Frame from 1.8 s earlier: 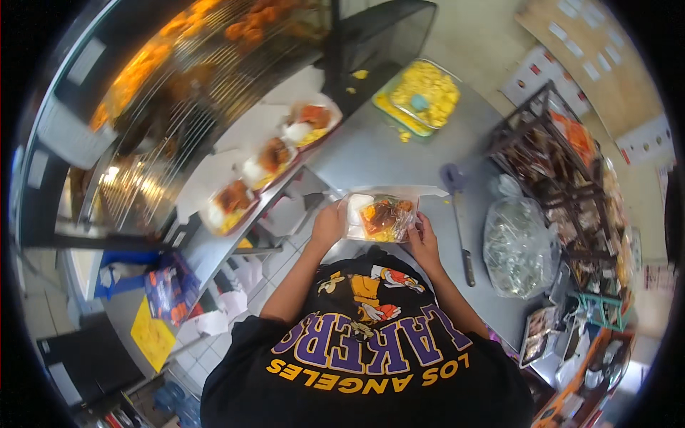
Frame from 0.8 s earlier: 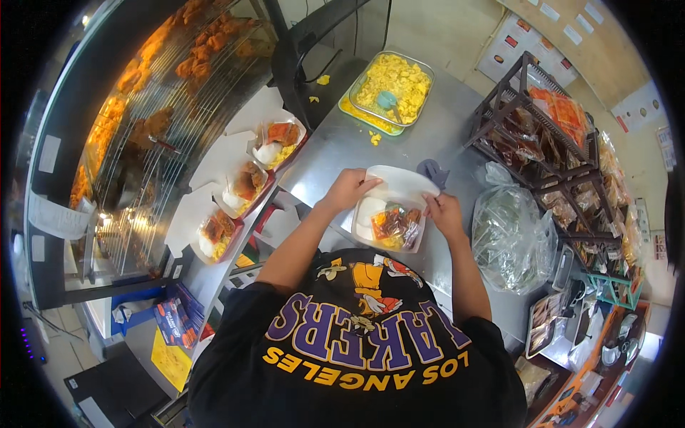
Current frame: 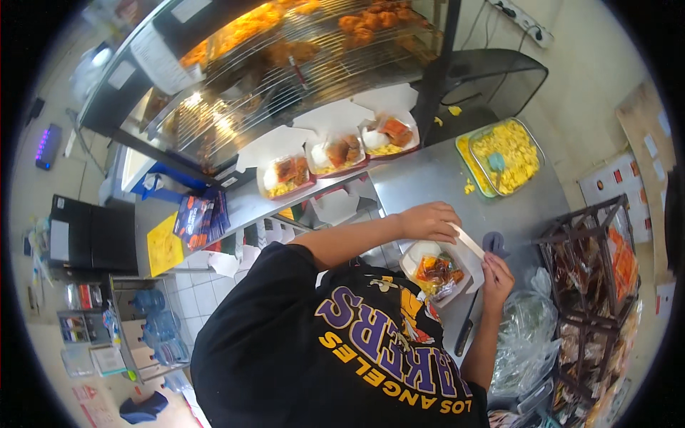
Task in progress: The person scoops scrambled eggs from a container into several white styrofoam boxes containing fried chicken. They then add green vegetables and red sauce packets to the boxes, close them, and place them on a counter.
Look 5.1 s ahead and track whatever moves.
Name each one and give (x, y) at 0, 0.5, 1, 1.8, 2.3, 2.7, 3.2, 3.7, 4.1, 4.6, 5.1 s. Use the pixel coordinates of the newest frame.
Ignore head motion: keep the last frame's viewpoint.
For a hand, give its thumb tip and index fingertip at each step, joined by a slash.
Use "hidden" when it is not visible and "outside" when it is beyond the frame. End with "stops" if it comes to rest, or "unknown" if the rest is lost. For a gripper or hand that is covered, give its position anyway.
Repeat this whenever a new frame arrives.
white and red paper meal box with sauce packets: (440, 266) (441, 267) (431, 267) (429, 261) (437, 272) (438, 273) (437, 272) (439, 283) (445, 288) (444, 286) (441, 284)
left hand: (452, 241)/(457, 235) (432, 236)/(442, 230) (405, 252)/(406, 240) (408, 235)/(410, 232) (420, 243)/(426, 234) (430, 244)/(438, 233) (426, 257)/(442, 240) (403, 280)/(433, 278) (416, 298)/(426, 301) (415, 292)/(425, 297) (416, 288)/(425, 292)
right hand: (485, 263)/(488, 254) (482, 277)/(484, 269) (447, 288)/(455, 282) (444, 282)/(448, 280) (426, 304)/(451, 290) (425, 304)/(454, 292) (425, 306)/(449, 291) (427, 315)/(446, 301) (444, 356)/(458, 356) (504, 427)/outside (528, 422)/(523, 421)

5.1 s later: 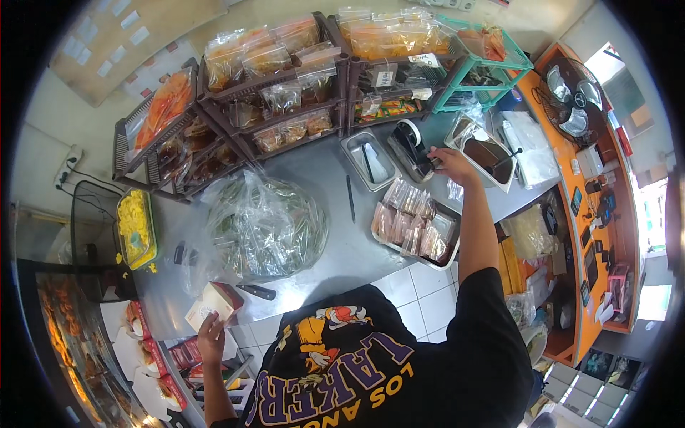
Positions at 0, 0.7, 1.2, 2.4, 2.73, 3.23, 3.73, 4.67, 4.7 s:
white and red paper meal box with sauce packets: (213, 308) (208, 305) (194, 307) (192, 313) (192, 313) (192, 313) hidden hidden hidden
white and red paper meal box with chicken, rice and egg: (168, 392) (168, 392) (168, 392) (168, 392) (181, 376) (190, 383) (200, 294) (190, 311) (191, 310)
left hand: (219, 329)/(221, 322) (221, 324)/(217, 317) (216, 317)/(204, 304) (178, 376)/(173, 383) (180, 396)/(189, 397) (194, 403)/(197, 402) (180, 314)/(187, 311) (169, 308)/(164, 297) (166, 307)/(163, 297)
right hand: (433, 150)/(432, 157) (457, 168)/(464, 171) (227, 311)/(226, 299) (239, 291)/(236, 271) (220, 278)/(219, 258) (215, 292)/(209, 272) (226, 281)/(219, 262) (175, 272)/(182, 271) (175, 270)/(184, 269)

